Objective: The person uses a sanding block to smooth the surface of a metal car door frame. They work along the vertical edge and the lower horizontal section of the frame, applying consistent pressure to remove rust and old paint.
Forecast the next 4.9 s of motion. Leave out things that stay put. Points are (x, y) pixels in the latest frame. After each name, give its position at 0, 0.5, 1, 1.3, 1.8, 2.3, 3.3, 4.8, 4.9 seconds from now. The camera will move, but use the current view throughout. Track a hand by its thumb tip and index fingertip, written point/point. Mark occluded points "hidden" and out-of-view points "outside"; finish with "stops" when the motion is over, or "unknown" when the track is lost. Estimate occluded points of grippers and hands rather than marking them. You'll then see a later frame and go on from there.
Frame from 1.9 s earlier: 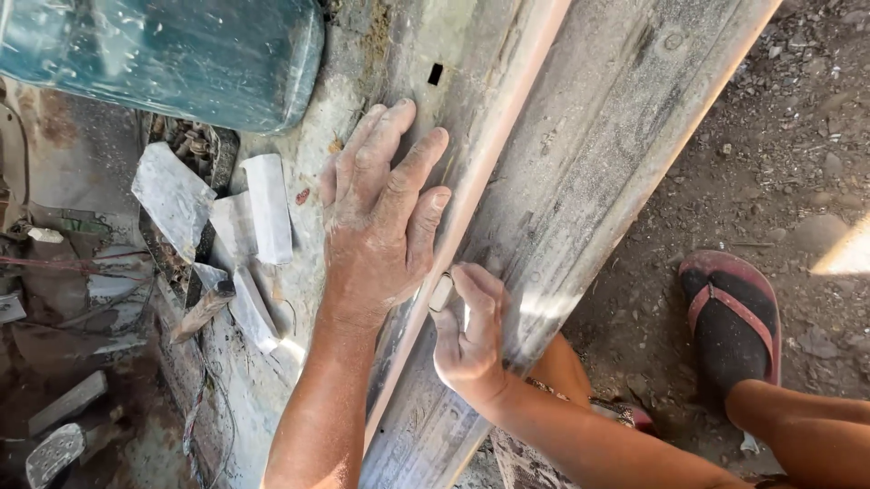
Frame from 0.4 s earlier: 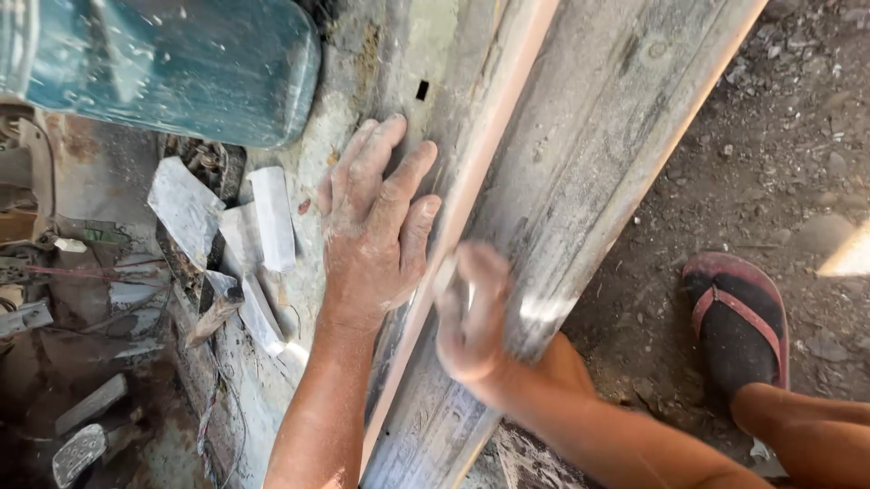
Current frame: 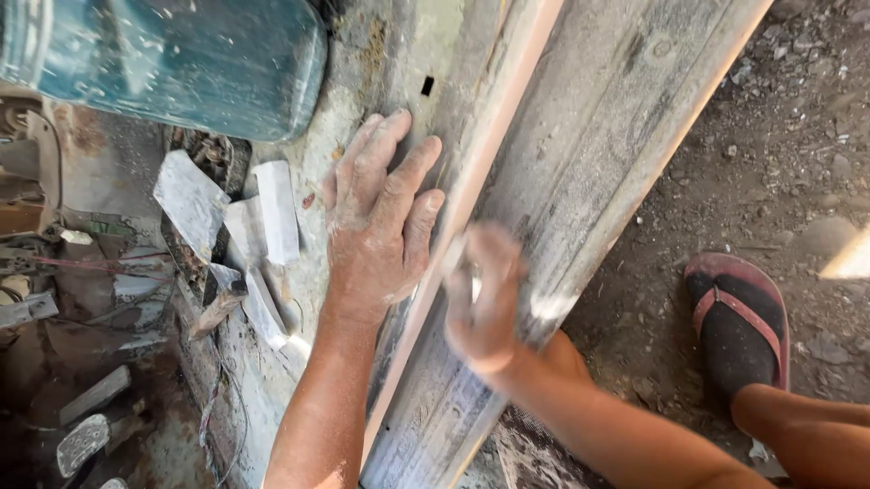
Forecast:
small sanding block wrapped in sandpaper: (453, 255) (434, 284) (452, 256) (443, 273) (447, 261) (440, 287) (464, 246) (456, 260) (463, 228)
right hand: (454, 261)/(462, 221) (441, 294)/(449, 261) (448, 265)/(462, 232) (445, 286)/(455, 250) (442, 276)/(458, 240) (438, 287)/(446, 259) (445, 263)/(458, 239) (447, 271)/(456, 246) (456, 255)/(467, 225)

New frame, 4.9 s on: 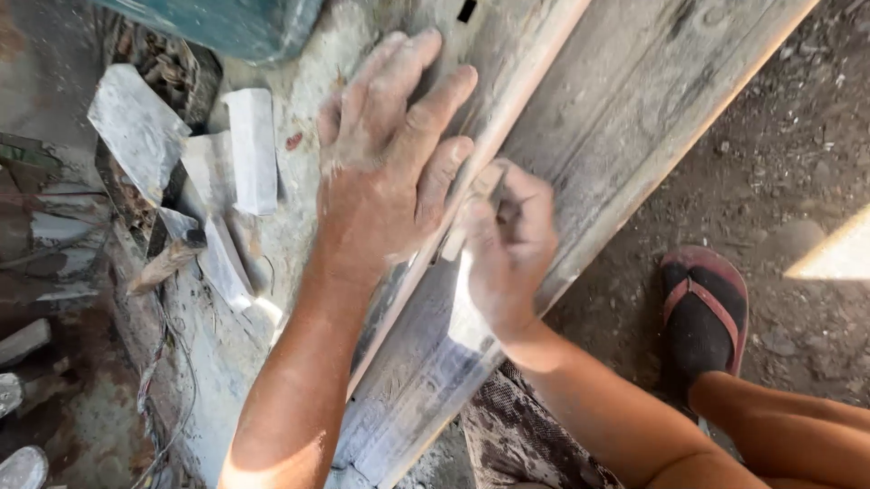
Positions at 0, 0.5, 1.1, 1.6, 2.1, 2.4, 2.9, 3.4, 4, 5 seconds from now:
small sanding block wrapped in sandpaper: (480, 190) (449, 257) (487, 204) (489, 197) (438, 271) (469, 202) (482, 189) (467, 224) (462, 249) (471, 221)
right hand: (470, 220)/(484, 188) (446, 259)/(461, 235) (468, 222)/(483, 199) (471, 225)/(498, 183) (442, 270)/(468, 234) (455, 228)/(488, 185) (465, 211)/(498, 170) (459, 236)/(479, 198) (450, 260)/(472, 225) (460, 229)/(490, 192)

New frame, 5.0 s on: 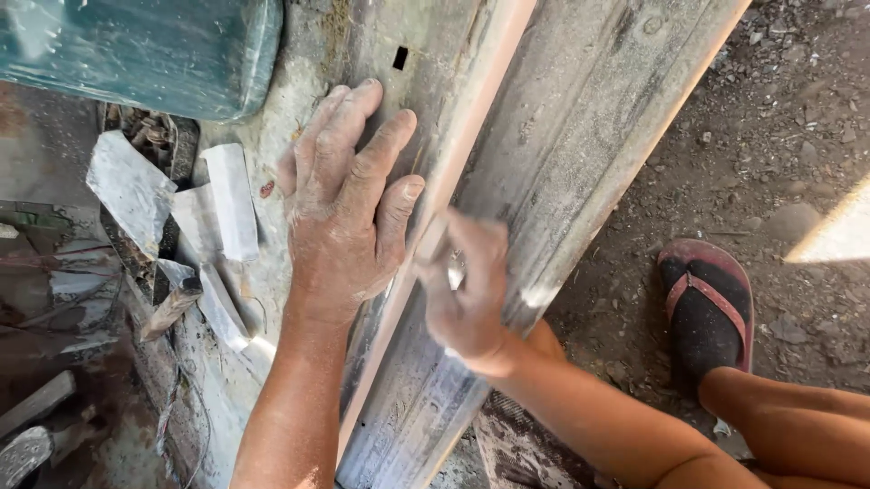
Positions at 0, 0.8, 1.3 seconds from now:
small sanding block wrapped in sandpaper: (432, 240) (416, 250) (416, 251)
left hand: (424, 172)/(408, 120) (399, 153)/(406, 104) (396, 160)/(405, 109)
right hand: (424, 249)/(445, 211) (412, 254)/(430, 215) (416, 257)/(426, 213)

